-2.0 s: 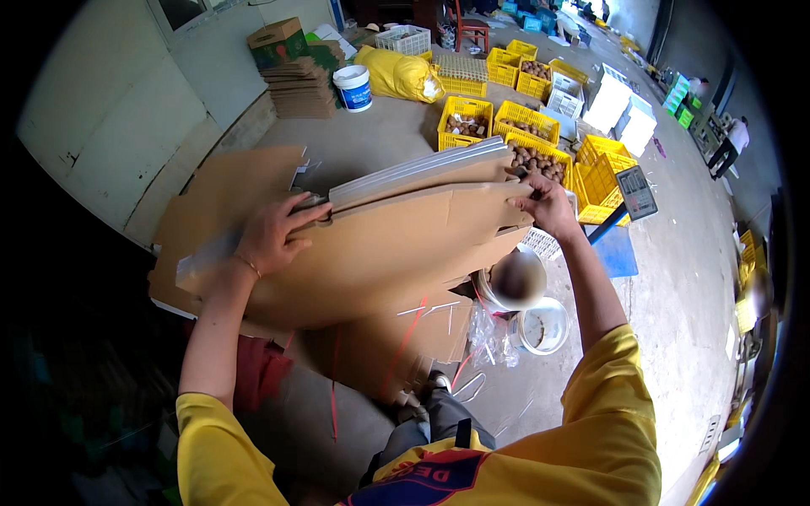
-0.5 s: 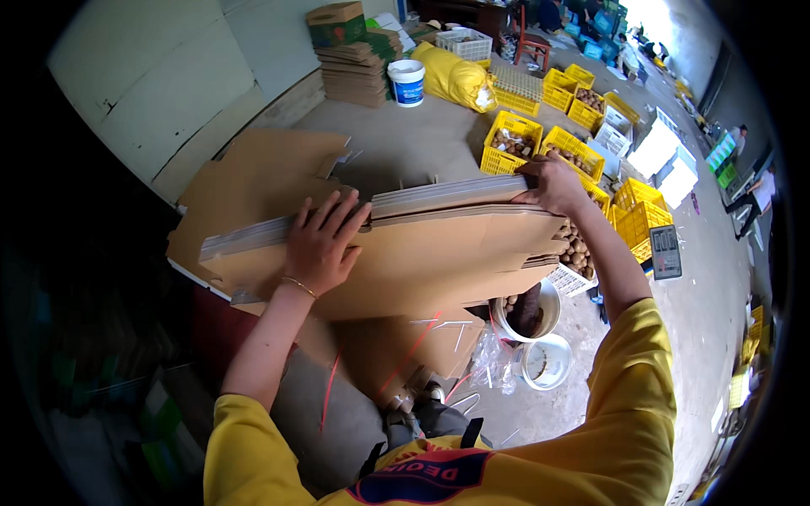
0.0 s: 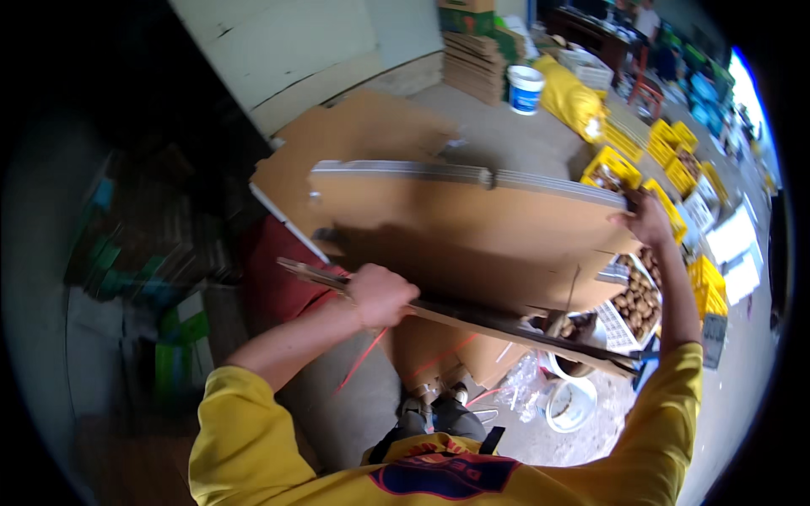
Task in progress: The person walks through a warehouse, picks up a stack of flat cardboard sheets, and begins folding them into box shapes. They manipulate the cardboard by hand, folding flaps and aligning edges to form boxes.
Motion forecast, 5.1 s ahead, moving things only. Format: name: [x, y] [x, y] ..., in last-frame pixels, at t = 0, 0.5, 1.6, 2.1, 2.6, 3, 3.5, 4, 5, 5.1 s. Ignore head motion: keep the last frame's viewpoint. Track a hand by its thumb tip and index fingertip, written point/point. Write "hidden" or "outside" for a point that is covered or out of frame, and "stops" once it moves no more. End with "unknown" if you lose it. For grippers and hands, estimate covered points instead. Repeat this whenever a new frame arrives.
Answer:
thick stack of flat cardboard blanks: [468, 234] [466, 227] [470, 244] [465, 290] [466, 286] [460, 283] [462, 365] [490, 352] [474, 317] [468, 307]
thin bunch of brown-and-white cardboard blanks: [456, 319] [313, 352] [99, 168] [294, 109] [356, 152] [356, 152] [354, 176] [362, 181] [367, 148] [367, 148]
left hand: [405, 314]/[403, 297] [179, 382]/[172, 374] unknown
right hand: [614, 223]/[624, 194] [621, 212]/[625, 183] [635, 245]/[651, 219] [621, 321]/[651, 289] [625, 316]/[646, 282] [612, 320]/[638, 287] [656, 370]/[661, 331] [680, 347]/[685, 309] [652, 321]/[664, 295] [644, 316]/[658, 283]

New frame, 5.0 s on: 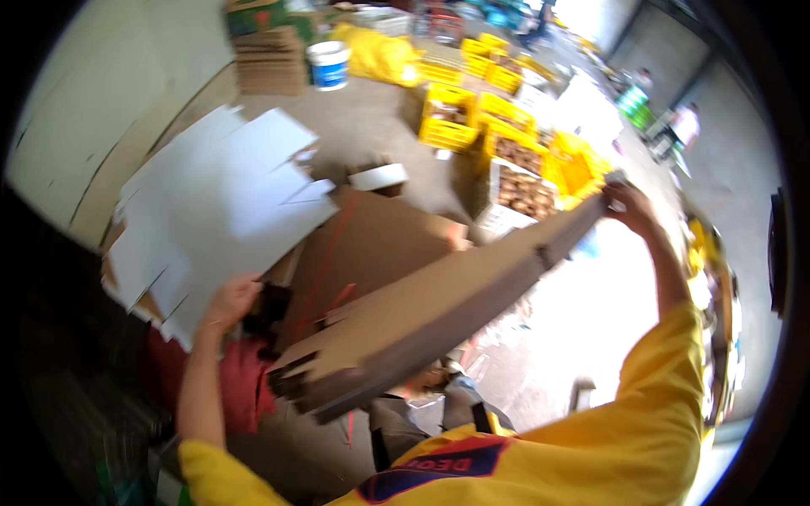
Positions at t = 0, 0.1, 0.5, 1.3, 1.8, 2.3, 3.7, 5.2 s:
thick stack of flat cardboard blanks: [443, 304] [441, 299] [521, 246] [527, 205] [532, 192] [537, 195] [543, 199] [550, 193]
left hand: [253, 289]/[255, 282] [242, 270]/[246, 250] [548, 244]/[547, 182] [494, 157]/[478, 150] [494, 160]/[473, 157] [489, 165]/[470, 165] [495, 171]/[473, 171] unknown
right hand: [606, 215]/[605, 191] [602, 215]/[600, 185] [562, 204]/[593, 167] [549, 207]/[559, 185] [552, 233]/[562, 199] [561, 229]/[570, 196] [569, 231]/[579, 201] [567, 226]/[578, 201]

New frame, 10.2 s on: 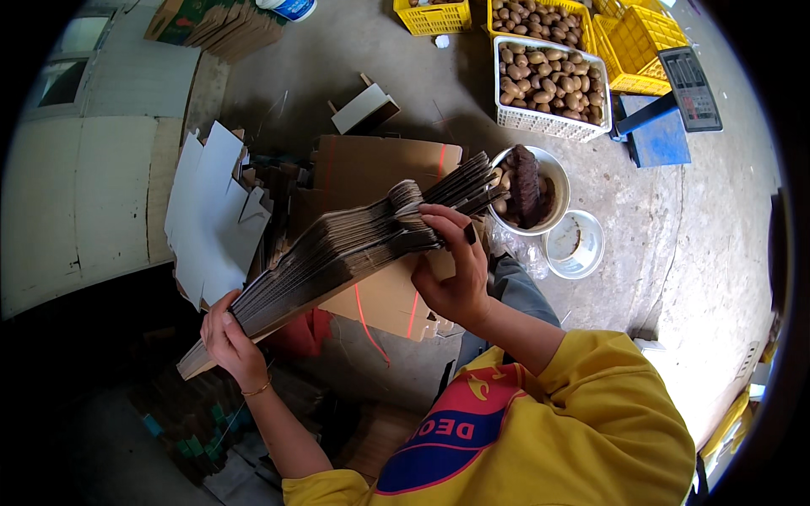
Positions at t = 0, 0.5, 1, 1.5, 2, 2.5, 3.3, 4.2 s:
right hand: [425, 259]/[430, 220] [429, 256]/[433, 218] [429, 258]/[427, 198] [432, 253]/[430, 212] [429, 253]/[430, 215] [430, 252]/[432, 216] [429, 260]/[429, 207] [424, 259]/[428, 202]

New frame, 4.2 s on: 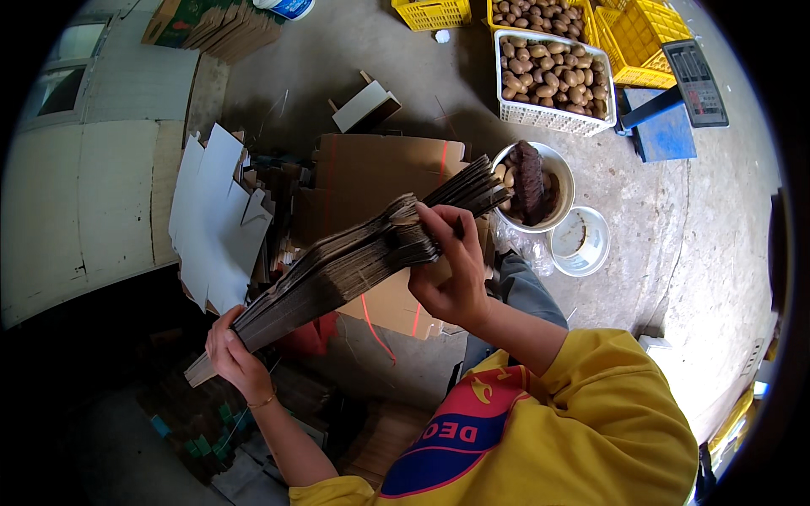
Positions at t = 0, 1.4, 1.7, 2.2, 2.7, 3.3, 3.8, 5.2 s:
thick stack of flat cardboard blanks: [347, 266] [348, 268] [349, 273] [347, 292] [341, 289] [343, 286] [334, 268] [345, 257]
left hand: [227, 331]/[237, 310] [229, 331]/[238, 311] [231, 334]/[240, 315] [239, 347]/[248, 328] [236, 347]/[244, 327] [233, 346]/[242, 325] [302, 320]/[294, 263] [295, 299]/[299, 250]
right hand: [422, 265]/[424, 209] [425, 262]/[423, 206] [435, 263]/[423, 206] [424, 217]/[407, 212] [406, 202]/[394, 207] [411, 206]/[394, 208] [393, 187]/[383, 185] [406, 203]/[382, 189]

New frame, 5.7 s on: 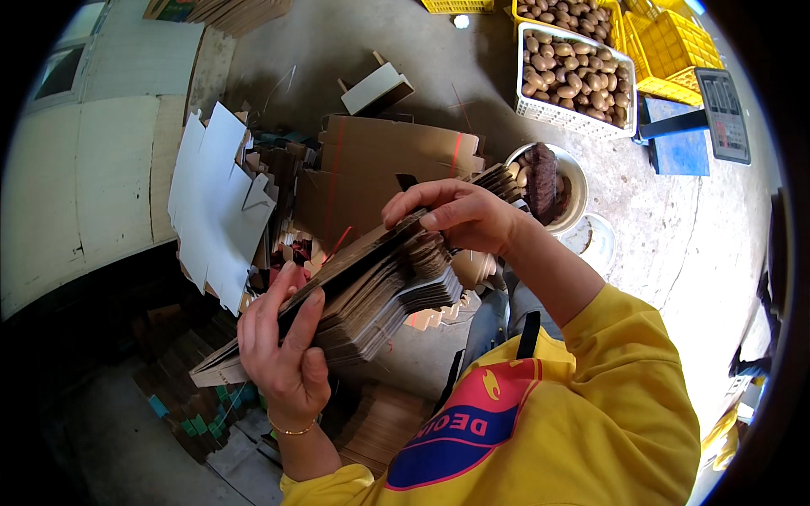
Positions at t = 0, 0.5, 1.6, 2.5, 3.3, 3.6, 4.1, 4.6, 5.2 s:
thick stack of flat cardboard blanks: [363, 291] [365, 289] [341, 298] [361, 287] [368, 286] stops
left hand: [317, 349]/[318, 287] [322, 356]/[326, 295] [349, 367]/[358, 318] [329, 370]/[336, 310] [321, 361]/[323, 297] [322, 356]/[327, 299] [322, 363]/[327, 301] [318, 351]/[321, 294] [317, 350]/[323, 296]
right hand: [426, 224]/[393, 220] [424, 231]/[401, 214] [462, 235]/[441, 221] [443, 238]/[423, 210] [428, 226]/[414, 200] [438, 242]/[421, 205] [426, 233]/[418, 206] [432, 241]/[417, 210] [437, 250]/[416, 205]

